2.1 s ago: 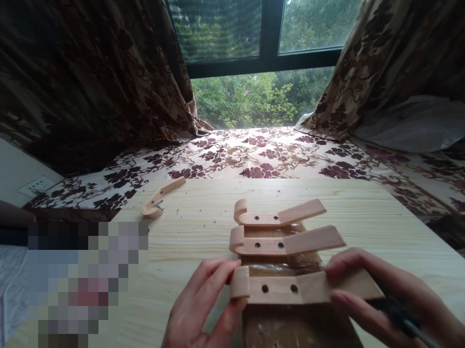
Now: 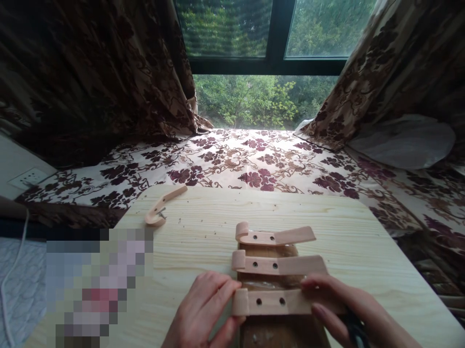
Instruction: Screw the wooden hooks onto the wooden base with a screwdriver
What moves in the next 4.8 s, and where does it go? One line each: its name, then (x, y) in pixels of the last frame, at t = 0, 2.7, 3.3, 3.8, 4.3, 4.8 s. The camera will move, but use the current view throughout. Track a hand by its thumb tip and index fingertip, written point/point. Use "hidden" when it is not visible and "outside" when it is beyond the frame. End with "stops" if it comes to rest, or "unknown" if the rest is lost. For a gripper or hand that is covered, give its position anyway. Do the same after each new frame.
black-handled screwdriver: hidden hidden (338, 319) (347, 328) (358, 339) (344, 330)
small metal screw: hidden hidden (221, 243) (222, 267) (224, 298) (236, 293)
left hand: (232, 312)/(243, 292) (173, 213)/(168, 210) (215, 244)/(222, 244) unknown

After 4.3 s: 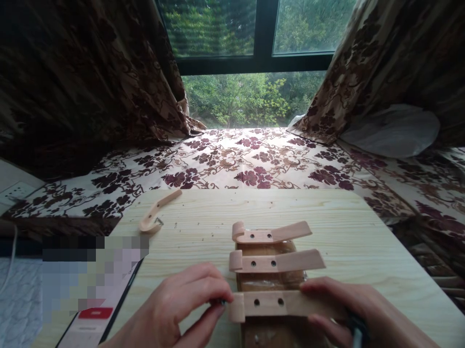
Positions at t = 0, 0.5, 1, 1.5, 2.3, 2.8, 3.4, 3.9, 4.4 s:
light wooden hook: (283, 304) (282, 301) (283, 300) (287, 305) (285, 303) (284, 303) (275, 312) (272, 309) (280, 303)
black-handled screwdriver: (358, 332) (344, 323) (336, 319) (332, 315) (348, 340) (302, 321) (282, 319) (278, 330) (286, 287)
small metal screw: (222, 303) (234, 296) (261, 306) (261, 309) hidden hidden hidden hidden hidden
left hand: (216, 311)/(232, 300) (227, 301)/(238, 301) (255, 303)/(266, 315) (252, 308)/(264, 317) (256, 299)/(258, 319) (260, 302)/(260, 319) stops
right hand: (314, 316)/(304, 295) (314, 309)/(297, 294) (322, 318)/(299, 297) (320, 318)/(300, 300) (341, 328)/(312, 278) (328, 330)/(321, 342) (303, 312)/(299, 332) (293, 316)/(292, 344) (312, 291)/(312, 308)

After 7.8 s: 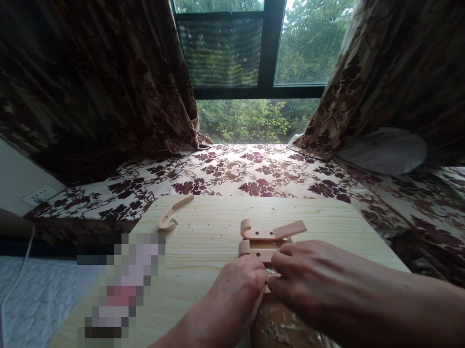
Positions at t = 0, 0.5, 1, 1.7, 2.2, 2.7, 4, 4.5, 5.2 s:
light wooden hook: (267, 286) (264, 284) (260, 281) (258, 283) (263, 284) (268, 285) (273, 287) (271, 287) (282, 284)
black-handled screwdriver: hidden hidden hidden hidden hidden hidden hidden (268, 285) (326, 275)
small metal screw: hidden hidden (259, 282) (259, 282) (259, 282) (261, 286) (261, 281) (263, 277) (268, 271)
left hand: (266, 284)/(273, 295) (269, 286)/(275, 296) (251, 287)/(268, 266) (236, 291)/(244, 265) unknown

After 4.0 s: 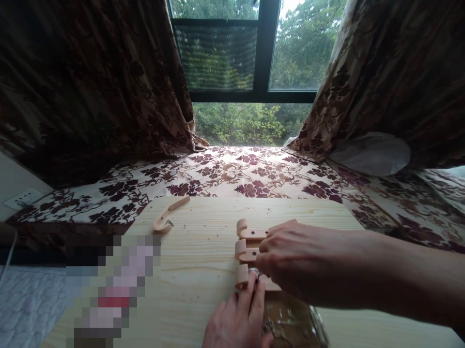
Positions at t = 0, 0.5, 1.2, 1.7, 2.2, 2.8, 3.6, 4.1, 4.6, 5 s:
light wooden hook: (269, 285) (267, 285) (279, 279) (278, 283) (279, 277) (281, 262) (283, 273) stops
black-handled screwdriver: hidden (264, 280) (319, 271) (320, 296) (324, 276) (334, 245) (328, 258) (320, 275) stops
small metal screw: (257, 277) (258, 275) (260, 270) (258, 270) (251, 282) (229, 282) (237, 273) (265, 271) hidden hidden
left hand: (261, 334)/(261, 283) (248, 321)/(259, 287) (258, 305)/(255, 282) (254, 288)/(259, 281) (245, 300)/(252, 296) (223, 284)/(221, 271) (231, 276)/(232, 268) (256, 275)/(265, 274) (262, 273)/(272, 284) (262, 275)/(274, 278)
right hand: (277, 277)/(281, 283) (279, 284)/(286, 293) (327, 292)/(307, 259) (312, 293)/(298, 283) (314, 283)/(301, 278) (313, 255)/(304, 255) (311, 264)/(305, 268) (313, 281)/(298, 271) stops

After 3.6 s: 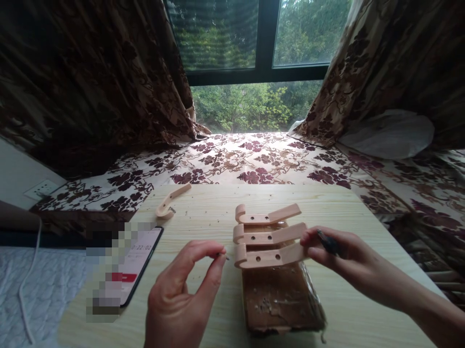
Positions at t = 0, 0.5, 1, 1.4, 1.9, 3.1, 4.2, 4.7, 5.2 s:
light wooden hook: (278, 257) (277, 260) (278, 258) (277, 257) (276, 255) (260, 263) (258, 262) (266, 264) (270, 264)
black-handled screwdriver: (327, 243) (318, 259) (315, 261) (316, 258) (292, 260) (268, 260) (265, 256) (266, 259) hidden
small metal screw: (226, 257) (257, 258) hidden hidden hidden (250, 262) (250, 262) (252, 264) (256, 262)
left hand: (223, 260)/(223, 253) (250, 259)/(259, 258) (257, 256)/(267, 267) (257, 258)/(270, 262) (255, 257)/(267, 257) (238, 278)/(245, 252) (226, 284)/(228, 255) (276, 328)/(256, 273) (259, 310)/(256, 267)
right hand: (308, 249)/(302, 252) (310, 265)/(295, 255) (314, 267)/(295, 255) (313, 265)/(294, 252) (311, 278)/(285, 260) (290, 263)/(288, 282) (285, 262)/(276, 274) (284, 261)/(277, 279) unknown

